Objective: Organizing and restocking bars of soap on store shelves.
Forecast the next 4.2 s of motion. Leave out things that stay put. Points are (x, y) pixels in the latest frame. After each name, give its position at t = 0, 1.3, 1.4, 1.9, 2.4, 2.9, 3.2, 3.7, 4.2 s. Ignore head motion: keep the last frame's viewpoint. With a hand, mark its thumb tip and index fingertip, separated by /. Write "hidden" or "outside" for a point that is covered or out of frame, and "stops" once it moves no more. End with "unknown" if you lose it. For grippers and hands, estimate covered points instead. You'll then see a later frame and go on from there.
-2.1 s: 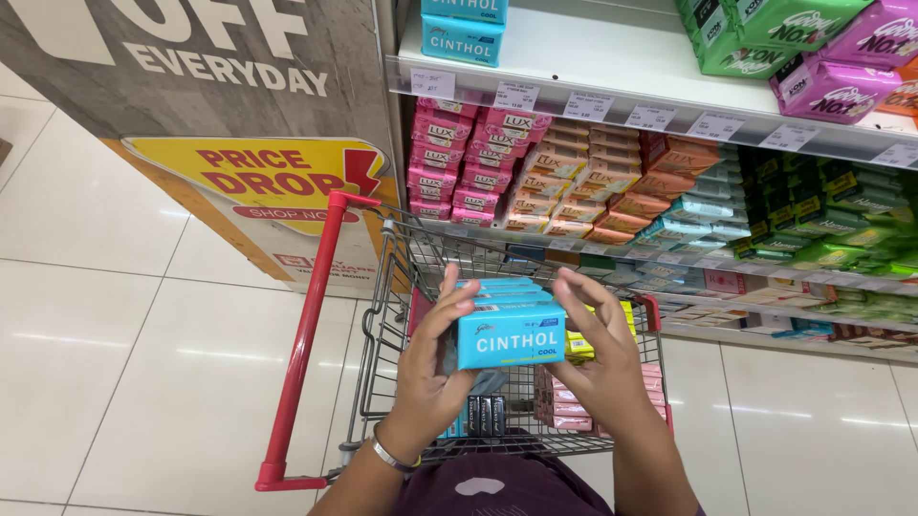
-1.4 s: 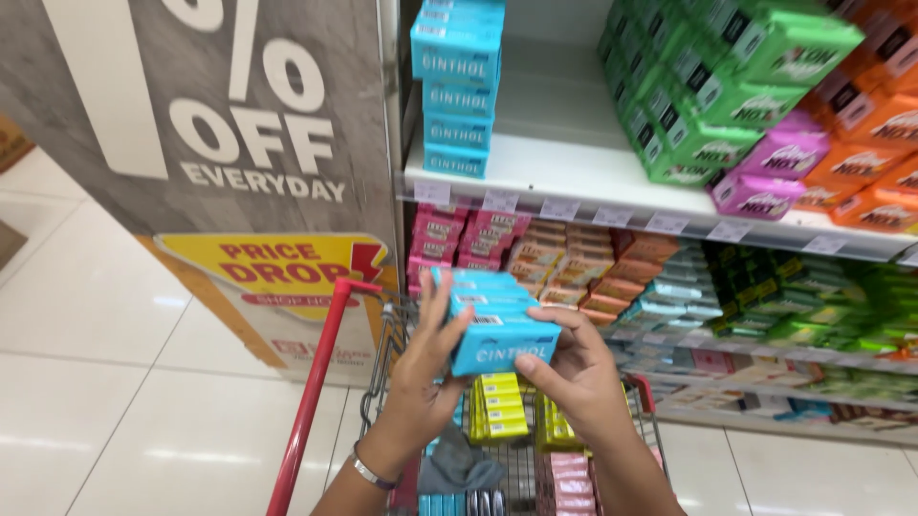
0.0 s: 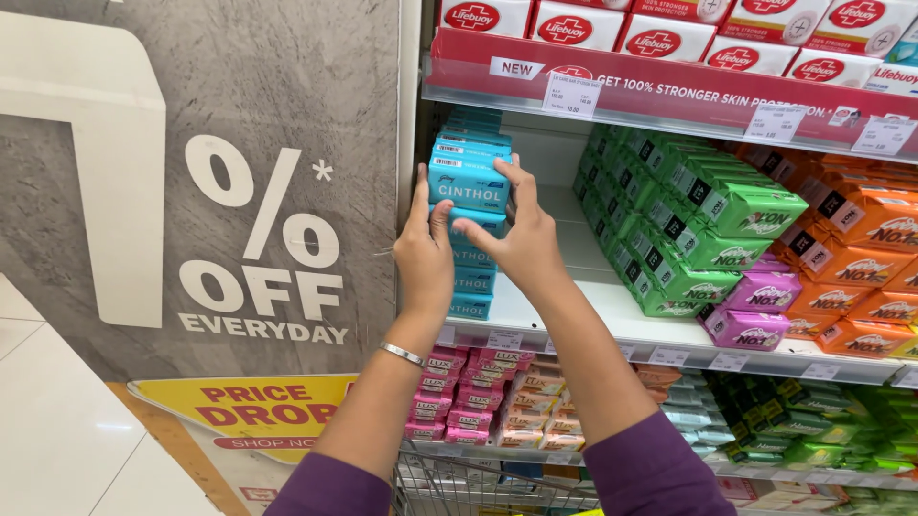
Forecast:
grey-blue cleaning cloth: outside outside outside outside outside outside outside outside (460, 503)
left hand: (445, 202)/(422, 165) (469, 471)/(476, 419) (464, 501)/(470, 450) outside outside outside outside outside outside/(449, 492)
right hand: (457, 227)/(499, 163) (480, 456)/(480, 410) (472, 487)/(474, 443) outside outside outside outside outside outside

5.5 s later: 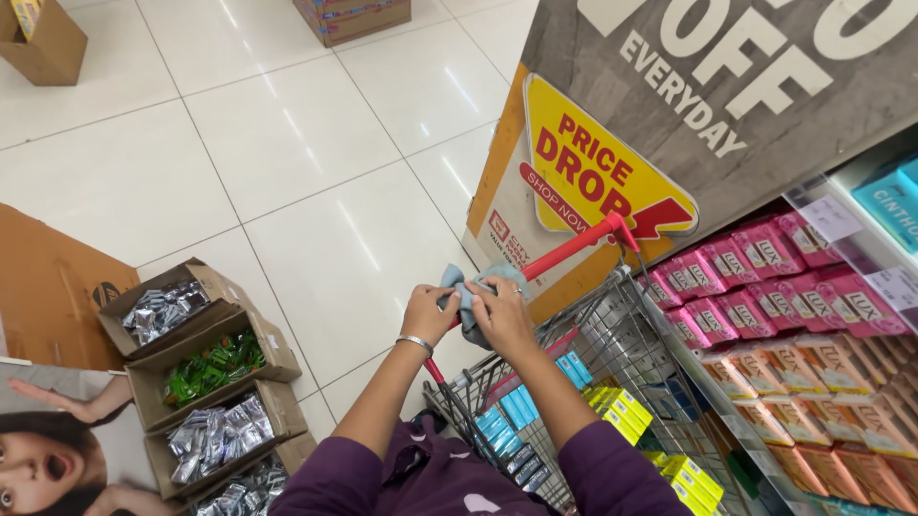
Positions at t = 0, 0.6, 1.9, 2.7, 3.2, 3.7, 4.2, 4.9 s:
blue Cinthol soap multipack: (562, 369) (562, 369) (562, 369) (566, 372) (567, 374) (569, 389) (660, 369) (774, 395)
grey-blue cleaning cloth: (482, 294) (478, 304) (447, 296) stops
left hand: (457, 296)/(451, 291) (464, 295)/(460, 279) (620, 413)/(628, 390) (549, 384)/(546, 360) (543, 391)/(536, 375) (547, 382)/(554, 366) (628, 378)/(639, 338) (720, 399)/(745, 349)
right hand: (475, 300)/(468, 283) (474, 311)/(479, 287) (631, 412)/(638, 404) (559, 389)/(571, 392) (560, 390)/(567, 394) (554, 410)/(565, 411) (641, 402)/(671, 392) (731, 433)/(785, 429)

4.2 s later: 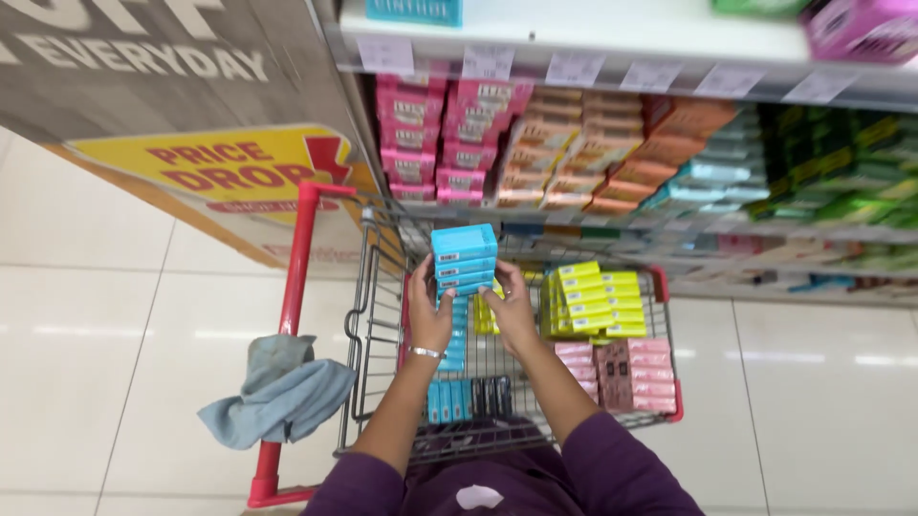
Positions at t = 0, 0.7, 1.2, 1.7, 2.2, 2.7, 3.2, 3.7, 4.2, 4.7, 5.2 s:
blue Cinthol soap multipack: (465, 259) (491, 245) (482, 268) (496, 293) (499, 294) (414, 90) outside outside outside outside outside
left hand: (454, 290)/(430, 257) (463, 286)/(434, 241) (464, 334)/(423, 243) (484, 342)/(413, 248) (494, 354)/(412, 257) (402, 193)/(281, 7) outside outside outside outside outside
right hand: (481, 291)/(490, 262) (507, 283)/(528, 244) (525, 311)/(543, 234) (534, 322)/(544, 261) (540, 323)/(538, 275) (445, 199)/(529, 43) outside outside outside outside outside

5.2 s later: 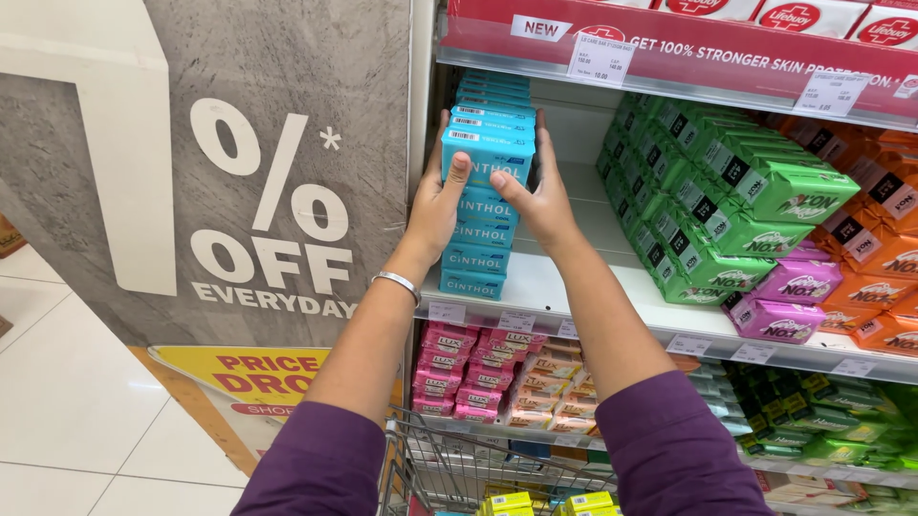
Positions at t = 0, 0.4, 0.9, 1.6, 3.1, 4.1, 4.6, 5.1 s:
left hand: (462, 154)/(446, 113) (467, 200)/(429, 157) (507, 382)/(510, 339) outside outside outside outside outside
right hand: (493, 177)/(536, 111) (512, 203)/(547, 157) (520, 365)/(515, 318) outside outside outside outside/(474, 489) outside/(474, 508)

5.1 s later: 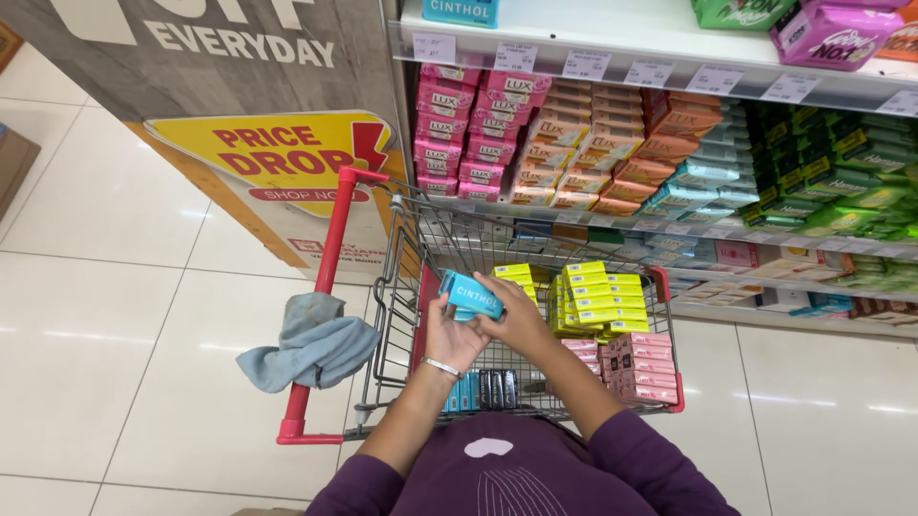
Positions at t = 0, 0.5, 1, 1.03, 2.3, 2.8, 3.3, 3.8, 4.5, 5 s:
blue Cinthol soap multipack: (472, 297) (476, 295) (476, 297) (476, 297) (472, 300) (480, 286) (482, 241) outside outside outside
left hand: (444, 294)/(468, 288) (441, 300)/(470, 292) (444, 300)/(476, 293) (444, 300)/(476, 293) (438, 303)/(471, 294) (450, 295)/(482, 290) (453, 261)/(442, 224) (422, 45)/outside outside outside
right hand: (480, 320)/(478, 273) (486, 324)/(494, 303) (490, 320)/(502, 282) (490, 320)/(501, 283) (494, 320)/(497, 287) (489, 309)/(494, 278) (500, 273)/(505, 246) (451, 63)/outside outside outside

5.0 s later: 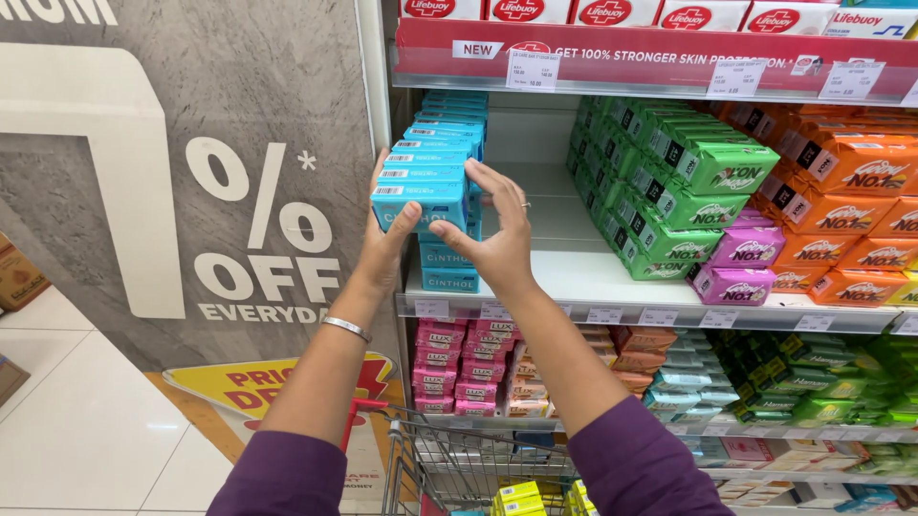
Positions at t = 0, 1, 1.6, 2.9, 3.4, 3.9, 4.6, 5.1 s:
blue Cinthol soap multipack: (420, 193) (443, 183) (449, 167) (450, 151) (447, 150) (447, 150) (450, 148) (452, 136)
left hand: (415, 208)/(384, 154) (441, 194)/(410, 144) (443, 172)/(414, 138) (424, 163)/(433, 150) (421, 163)/(400, 133) (449, 194)/(441, 161) (448, 188)/(447, 158) (451, 167)/(452, 152)
right hand: (431, 229)/(468, 168) (455, 211)/(484, 146) (463, 191)/(491, 137) (462, 163)/(486, 121) (458, 162)/(482, 127) (459, 185)/(459, 165) (453, 190)/(459, 166) (459, 166)/(462, 154)

